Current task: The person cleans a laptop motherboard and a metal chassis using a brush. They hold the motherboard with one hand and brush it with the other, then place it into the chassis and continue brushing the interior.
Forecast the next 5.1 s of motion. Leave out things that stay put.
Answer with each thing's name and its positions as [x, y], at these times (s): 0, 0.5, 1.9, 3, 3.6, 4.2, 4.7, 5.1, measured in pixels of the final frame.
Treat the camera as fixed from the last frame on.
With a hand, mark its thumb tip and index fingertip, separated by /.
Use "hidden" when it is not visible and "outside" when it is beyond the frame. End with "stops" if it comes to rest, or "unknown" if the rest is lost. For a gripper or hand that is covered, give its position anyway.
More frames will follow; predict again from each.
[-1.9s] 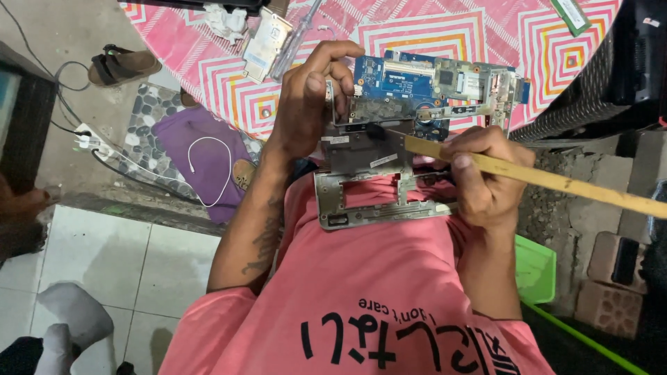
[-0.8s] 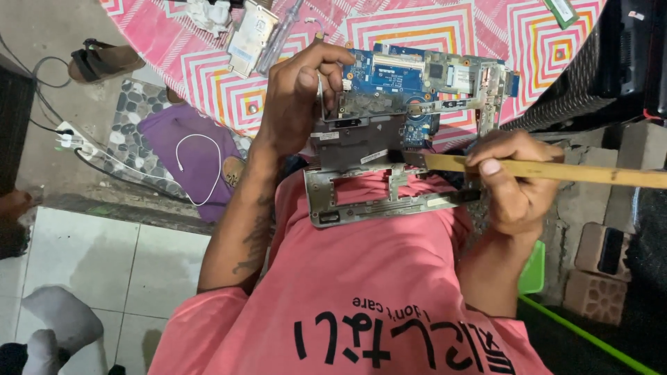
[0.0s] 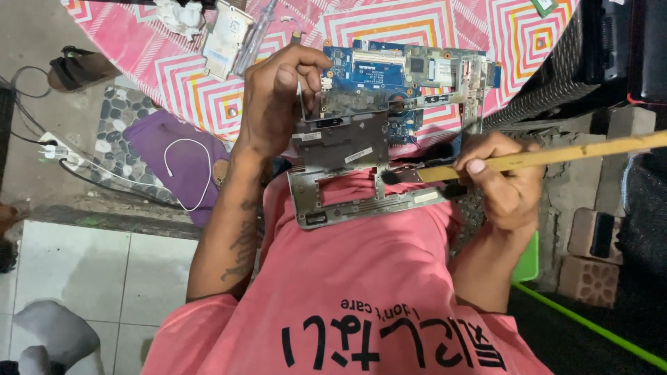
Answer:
long wooden-handled brush: [529, 159] [540, 167] [621, 218] [631, 217] [530, 212] [464, 194] [438, 212] [454, 216]
left hand: [283, 74]/[329, 70] [281, 72]/[328, 74] [291, 65]/[327, 71] stops
right hand: [478, 160]/[466, 165] [495, 161]/[492, 159] [557, 200]/[550, 202] [567, 201]/[563, 214] [459, 198]/[457, 210] [392, 199]/[386, 192] [379, 214]/[377, 218] [382, 218]/[382, 225]

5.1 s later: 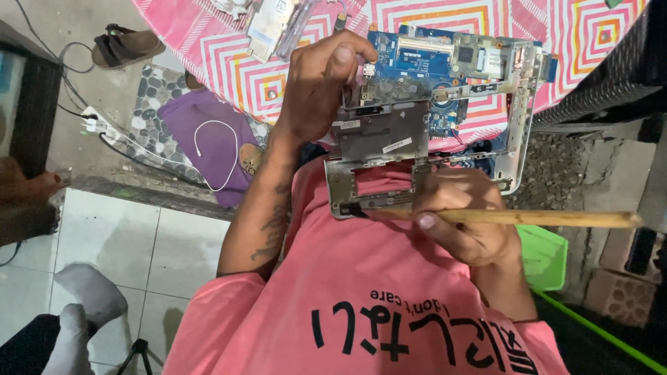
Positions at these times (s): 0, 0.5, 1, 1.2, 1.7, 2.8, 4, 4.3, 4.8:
long wooden-handled brush: [495, 217] [468, 219] [473, 213] [484, 209] [487, 219] [519, 215] [526, 216] [508, 213] [484, 211]
right hand: [417, 213]/[416, 220] [406, 216]/[398, 219] [405, 210]/[401, 211] [409, 206]/[403, 204] [412, 206]/[408, 203] [444, 199]/[438, 210] [435, 204]/[431, 206] [436, 205]/[432, 209] [420, 211]/[416, 213]

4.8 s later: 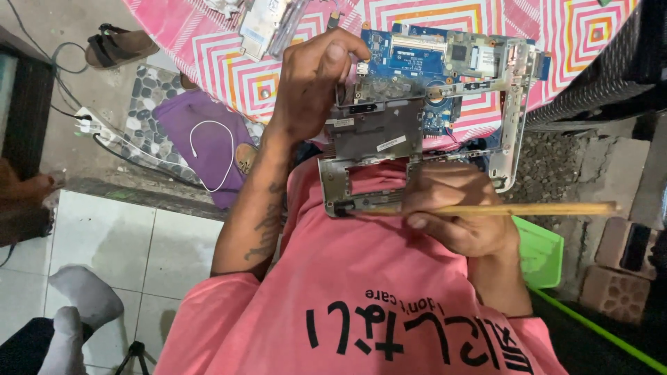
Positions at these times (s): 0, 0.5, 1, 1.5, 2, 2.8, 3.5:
long wooden-handled brush: [477, 209] [492, 212] [512, 202] [556, 192] [568, 201] [611, 202] [646, 199]
right hand: [414, 210]/[410, 212] [411, 210]/[406, 206] [431, 198]/[421, 194] [475, 185]/[472, 194] [501, 192]/[492, 187] [527, 191]/[520, 193] [557, 190]/[550, 192]

